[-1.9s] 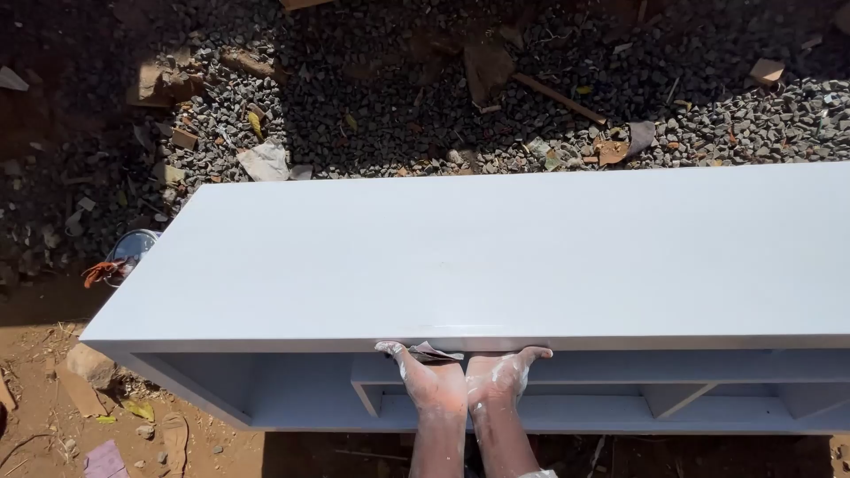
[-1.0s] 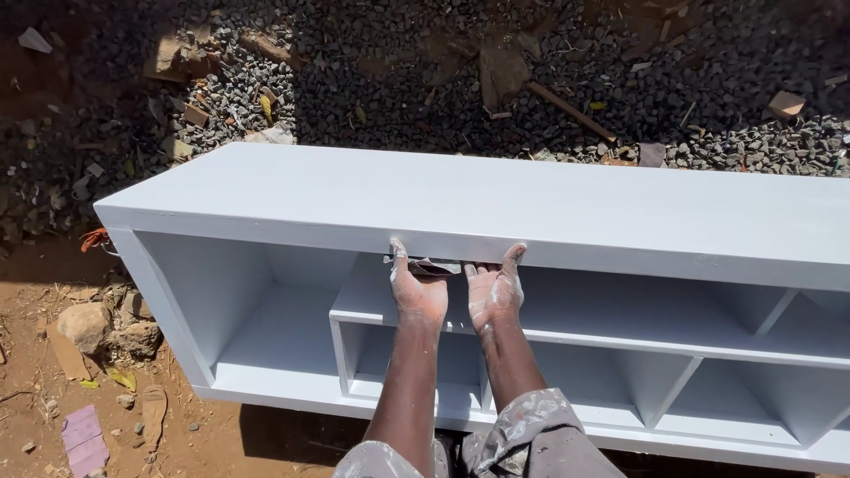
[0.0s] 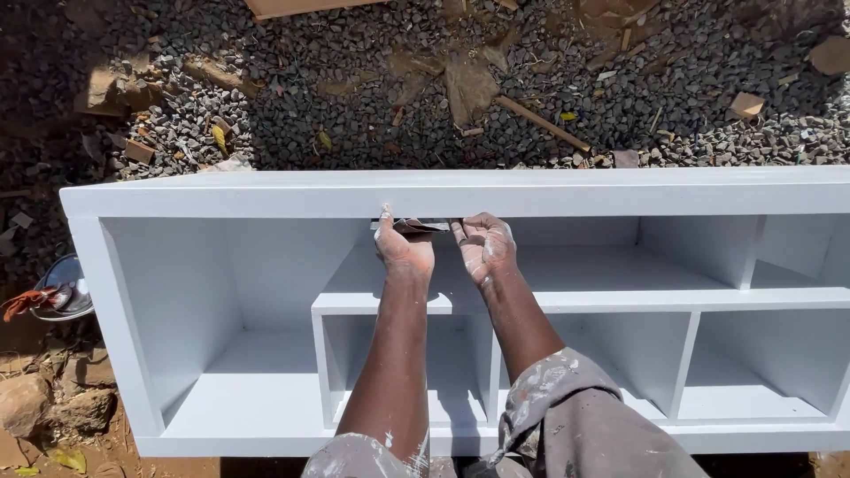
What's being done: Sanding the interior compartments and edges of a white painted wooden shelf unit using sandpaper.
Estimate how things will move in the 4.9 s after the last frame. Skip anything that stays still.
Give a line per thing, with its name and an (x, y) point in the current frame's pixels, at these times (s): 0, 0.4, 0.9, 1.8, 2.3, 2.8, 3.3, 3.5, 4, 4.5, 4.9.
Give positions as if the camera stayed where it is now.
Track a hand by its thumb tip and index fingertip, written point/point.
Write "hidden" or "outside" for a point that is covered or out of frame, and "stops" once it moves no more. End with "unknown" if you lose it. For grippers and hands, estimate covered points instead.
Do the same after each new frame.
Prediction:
white wooden shelf unit: (478, 305) (473, 300) (475, 294) (350, 292) stops
folded grey sandpaper: (417, 227) (415, 199) (416, 183) (222, 260) (107, 270) (102, 161) (107, 152) (150, 153) (174, 144) (132, 140) (120, 147)
left hand: (383, 203)/(394, 215) (389, 177)/(394, 189) (387, 166)/(394, 178) (226, 248)/(224, 254) (103, 257)/(113, 248) (89, 135)/(105, 131) (125, 145)/(142, 133) (166, 142)/(168, 133) (185, 138)/(189, 127) (142, 132)/(138, 127) (128, 139)/(126, 133)
right hand: (464, 222)/(471, 211) (466, 190)/(472, 189) (462, 175)/(468, 175) (225, 231)/(244, 243) (115, 248)/(136, 249) (117, 167)/(135, 172) (191, 174)/(196, 193) (195, 180)/(199, 194) (202, 178)/(205, 181) (199, 178)/(214, 189) (202, 183)/(220, 195)

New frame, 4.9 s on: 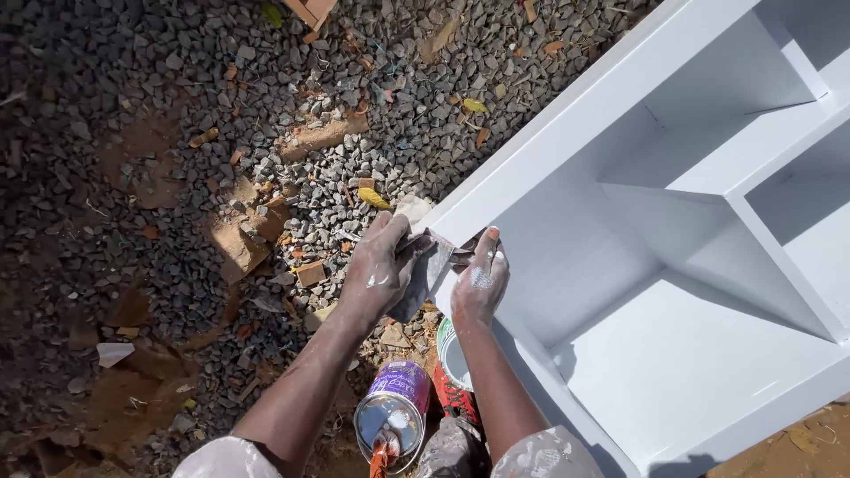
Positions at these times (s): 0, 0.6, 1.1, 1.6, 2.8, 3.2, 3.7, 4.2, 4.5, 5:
folded grey sandpaper: (420, 270) (470, 190) (447, 236) (475, 239) (461, 231) (727, 2) (580, 129) (413, 277) (637, 63) (632, 49)
left hand: (415, 253)/(410, 248) (468, 169)/(464, 162) (479, 198)/(460, 187) (474, 207)/(460, 185) (451, 200)/(440, 163) outside (605, 61)/(576, 68) (382, 245)/(410, 205) outside (319, 239)/(357, 228)
right hand: (494, 236)/(494, 238) (475, 234)/(465, 239) (490, 217)/(532, 194) (639, 147)/(606, 142) (749, 79)/(663, 69) (702, 118)/(634, 89) (708, 128)/(622, 102) (686, 150)/(619, 110) (648, 169)/(603, 125) (582, 161)/(570, 171)

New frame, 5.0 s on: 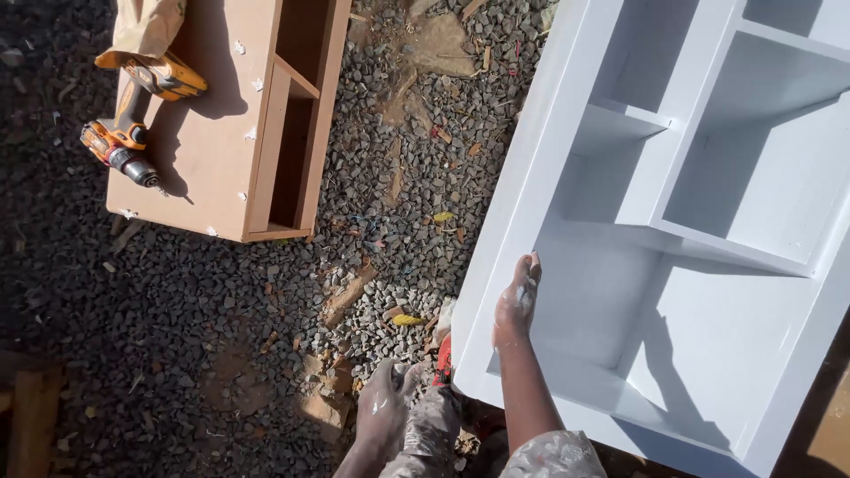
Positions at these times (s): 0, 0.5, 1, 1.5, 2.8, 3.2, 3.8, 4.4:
folded grey sandpaper: (523, 175) (510, 179) (544, 148) (537, 145) outside outside outside outside
left hand: (394, 391)/(413, 370) (516, 150)/(500, 156) (535, 134)/(526, 126) (535, 128)/(515, 130) outside outside outside outside
right hand: (531, 259)/(534, 253) (569, 175)/(555, 179) (609, 106)/(584, 120) (615, 90)/(575, 112) outside outside outside outside

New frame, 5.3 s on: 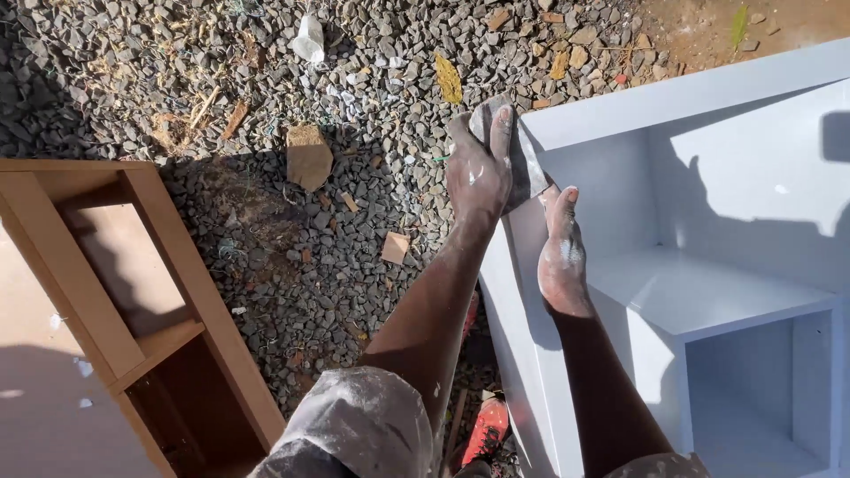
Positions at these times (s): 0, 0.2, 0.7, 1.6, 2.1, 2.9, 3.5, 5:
folded grey sandpaper: (513, 153) (514, 267) (521, 255) (513, 211) (527, 268) outside outside outside
left hand: (503, 138)/(469, 132) (521, 243)/(485, 231) (525, 231)/(491, 214) (511, 230)/(512, 228) (515, 290)/(523, 291) outside outside outside
right hand: (573, 177)/(534, 157) (573, 202)/(533, 189) (586, 216)/(536, 198) (550, 377)/(565, 355) outside outside outside outside

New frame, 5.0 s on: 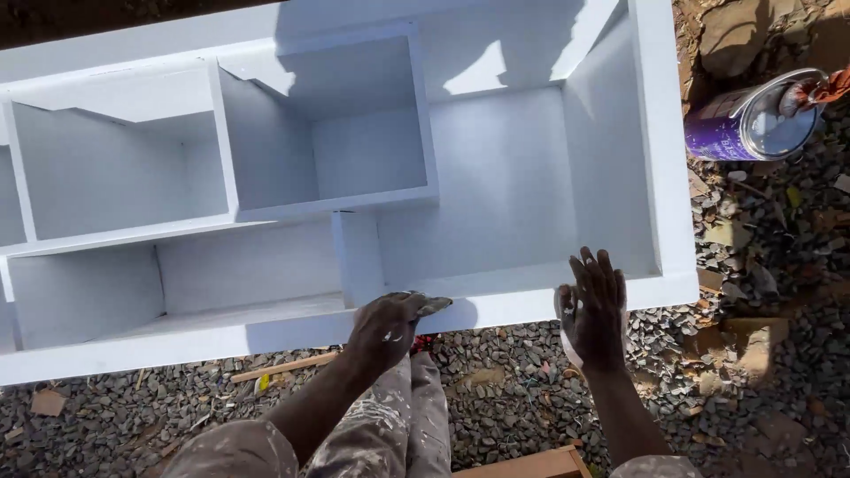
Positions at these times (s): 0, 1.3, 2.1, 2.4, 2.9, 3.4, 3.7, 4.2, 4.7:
folded grey sandpaper: (418, 305) (621, 290) (326, 326) (465, 322) (320, 330) (199, 347) (351, 327) (262, 412) (297, 307)
left hand: (421, 316)/(433, 307) (609, 310)/(614, 303) (350, 325)/(356, 318) (489, 324)/(490, 314) (342, 332)/(342, 318) (229, 336)/(246, 344) (385, 339)/(379, 325) (287, 422)/(279, 399) (314, 303)/(312, 288)
right hand: (567, 289)/(575, 265) (684, 284)/(658, 255) (593, 326)/(584, 280) (529, 331)/(515, 296) (464, 335)/(440, 301) (406, 331)/(401, 308) (439, 346)/(407, 313) (333, 356)/(338, 310) (271, 336)/(280, 317)

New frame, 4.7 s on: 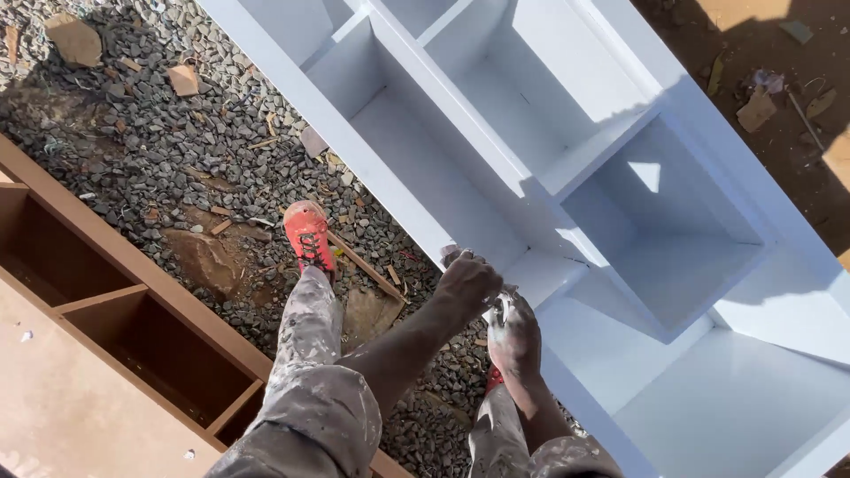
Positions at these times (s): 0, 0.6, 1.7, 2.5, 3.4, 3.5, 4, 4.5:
folded grey sandpaper: (469, 270) outside outside outside outside outside outside outside
left hand: (484, 283)/(494, 273) outside outside outside outside outside outside outside
right hand: (494, 301)/(501, 292) (242, 52)/(274, 37) outside outside outside outside outside outside

